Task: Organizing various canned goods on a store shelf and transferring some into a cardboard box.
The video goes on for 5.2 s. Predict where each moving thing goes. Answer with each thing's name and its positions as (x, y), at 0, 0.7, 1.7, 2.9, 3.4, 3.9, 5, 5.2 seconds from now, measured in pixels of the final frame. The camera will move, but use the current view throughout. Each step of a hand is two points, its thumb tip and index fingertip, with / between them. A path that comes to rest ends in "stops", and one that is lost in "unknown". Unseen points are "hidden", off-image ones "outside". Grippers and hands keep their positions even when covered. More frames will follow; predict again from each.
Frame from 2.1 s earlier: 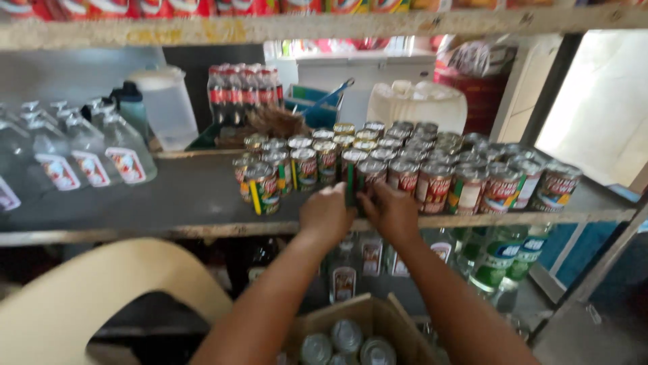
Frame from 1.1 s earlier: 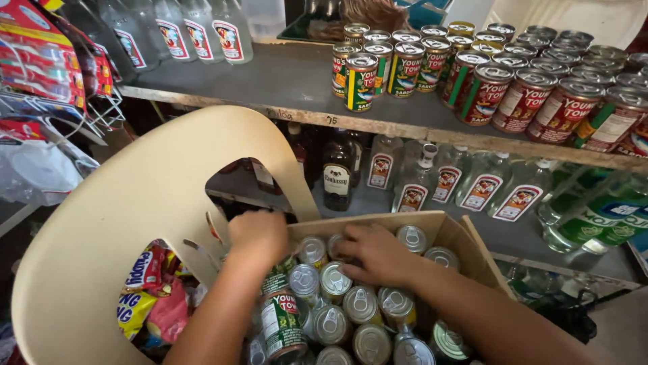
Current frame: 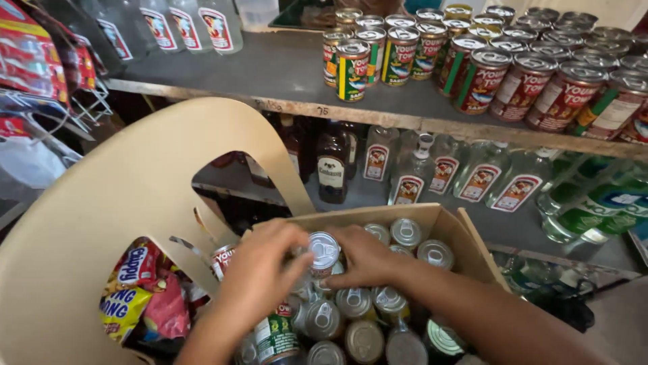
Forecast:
green Young's Town sardine can: (275, 335) (296, 281) (402, 57) (389, 42) (385, 55) stops
green sardine can with yellow stripe: (322, 255) (330, 245) (433, 60) (419, 44) (417, 57) stops
red sardine can with green stripe: hidden hidden hidden hidden hidden hidden (376, 150) (423, 80)
left hand: (309, 260)/(299, 248) (308, 302)/(292, 252) (411, 76)/(388, 31) (380, 50)/(372, 2) (368, 122)/(366, 112) (255, 295)/(255, 252) (372, 194)/(369, 132) (406, 121)/(380, 61)
right hand: (326, 286)/(314, 244) (341, 280)/(322, 231) (429, 84)/(463, 29) (421, 67)/(421, 44) (407, 80)/(411, 73) (320, 266)/(312, 244) (364, 183)/(378, 140) (405, 106)/(440, 64)

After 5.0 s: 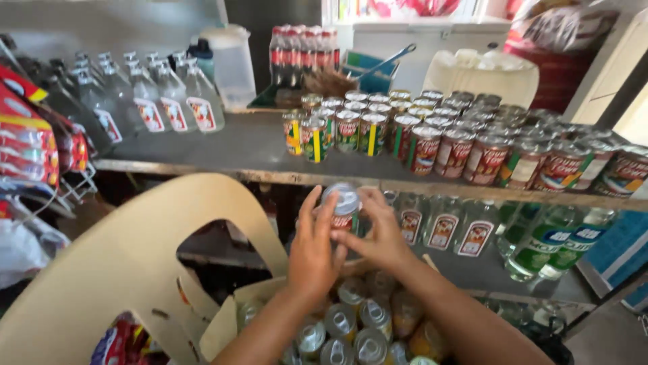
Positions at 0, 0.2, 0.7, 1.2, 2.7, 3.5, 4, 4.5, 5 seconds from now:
red sardine can with green stripe: (342, 208) (374, 150) (395, 129) (394, 143) stops
yellow-label can: hidden hidden hidden hidden (305, 341) (311, 335) (308, 327) (309, 276) (330, 147)
orange-label can: hidden hidden hidden hidden (328, 362) (331, 363) (340, 358) (347, 298) (369, 145)
left hand: (342, 246)/(333, 194) (364, 183)/(338, 139) (376, 149)/(373, 144) (352, 193)/(358, 181) outside/(302, 320) (308, 361)/(310, 314) (312, 348)/(313, 305) (315, 276)/(306, 247) (340, 144)/(324, 134)
right hand: (334, 237)/(342, 199) (362, 172)/(385, 140) (381, 153)/(385, 140) (379, 169)/(379, 162) outside/(317, 349) outside/(322, 356) outside/(329, 345) (358, 295)/(348, 267) (362, 140)/(377, 127)

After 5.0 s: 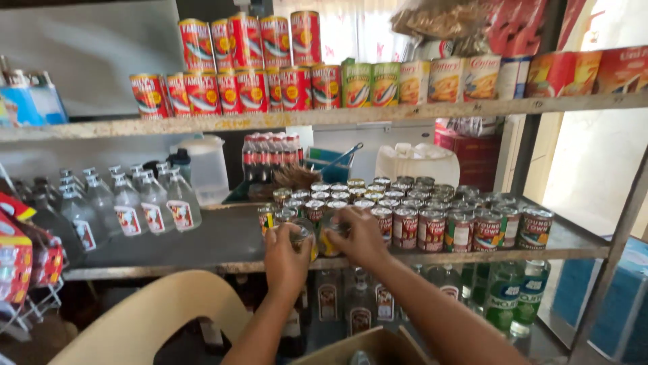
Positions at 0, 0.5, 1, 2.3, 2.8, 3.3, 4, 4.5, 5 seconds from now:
yellow-label can: (302, 241) (313, 231) (327, 230) (368, 221) (366, 225) (362, 231) stops
orange-label can: (334, 236) (334, 229) (347, 231) (389, 227) (390, 228) (389, 230) stops
yellow Wow Ulam can: hidden hidden hidden hidden hidden hidden hidden outside (331, 295)
left hand: (310, 237)/(296, 230) (324, 242)/(307, 215) (334, 244)/(324, 208) (373, 236)/(371, 205) (374, 240)/(368, 207) (354, 249)/(344, 218) outside outside (342, 308)/(321, 283)
right hand: (328, 233)/(338, 221) (331, 244)/(335, 217) (340, 245)/(343, 213) (386, 242)/(384, 212) (386, 233)/(390, 210) (381, 237)/(389, 212) outside/(322, 349) outside/(314, 349) (337, 320)/(339, 273)

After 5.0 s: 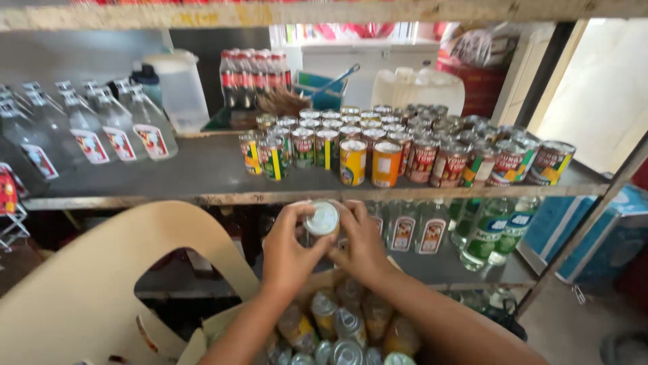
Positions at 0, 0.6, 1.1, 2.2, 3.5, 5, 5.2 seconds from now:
yellow Wow Ulam can: (321, 223) (325, 145) (333, 146) (330, 154) stops
yellow Wow Ulam can: hidden hidden hidden hidden (302, 190) (304, 140) (304, 155)
left hand: (333, 235)/(310, 210) (335, 147)/(322, 136) (332, 156)/(319, 129) (321, 321)/(317, 283) (317, 206)/(296, 178) (298, 156)/(297, 154) (312, 187)/(305, 176)
right hand: (326, 246)/(330, 200) (337, 190)/(338, 159) (335, 199)/(338, 166) (327, 300)/(321, 285) (308, 205)/(306, 172) (320, 188)/(309, 154) (327, 207)/(320, 176)

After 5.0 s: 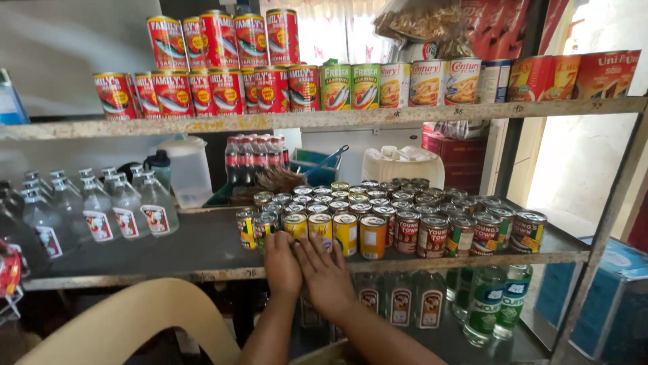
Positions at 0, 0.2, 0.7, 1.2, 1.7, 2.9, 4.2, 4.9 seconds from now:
yellow Wow Ulam can: (295, 228) (296, 249) stops
yellow Wow Ulam mechado can: hidden hidden hidden hidden outside (293, 344) (282, 240) (282, 234)
left hand: (290, 243)/(289, 241) (302, 273)/(295, 263) outside/(284, 363) outside outside (301, 362)/(287, 333) (292, 260)/(264, 234) outside
right hand: (309, 273)/(299, 241) (316, 293)/(309, 262) outside/(294, 359) outside outside outside/(301, 321) (300, 278)/(294, 259) outside

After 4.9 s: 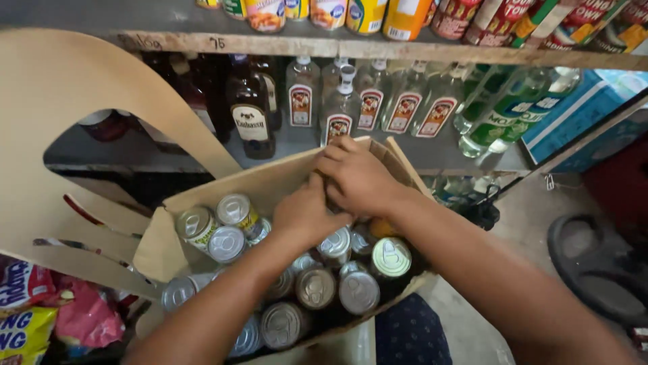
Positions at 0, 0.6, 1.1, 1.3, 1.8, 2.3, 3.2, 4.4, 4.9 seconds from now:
yellow pull-tab can: hidden (305, 191) (311, 133) (312, 52) outside outside outside outside outside
left hand: (356, 218)/(321, 179) (313, 199)/(296, 168) (329, 142)/(296, 104) (333, 78)/(287, 10) outside outside (310, 19)/outside (336, 190)/(332, 176) (340, 202)/(333, 170)
right hand: (331, 186)/(316, 171) (321, 208)/(300, 163) (315, 163)/(311, 115) (313, 94)/(318, 23) outside outside (326, 10)/outside (345, 202)/(341, 163) (344, 201)/(338, 160)

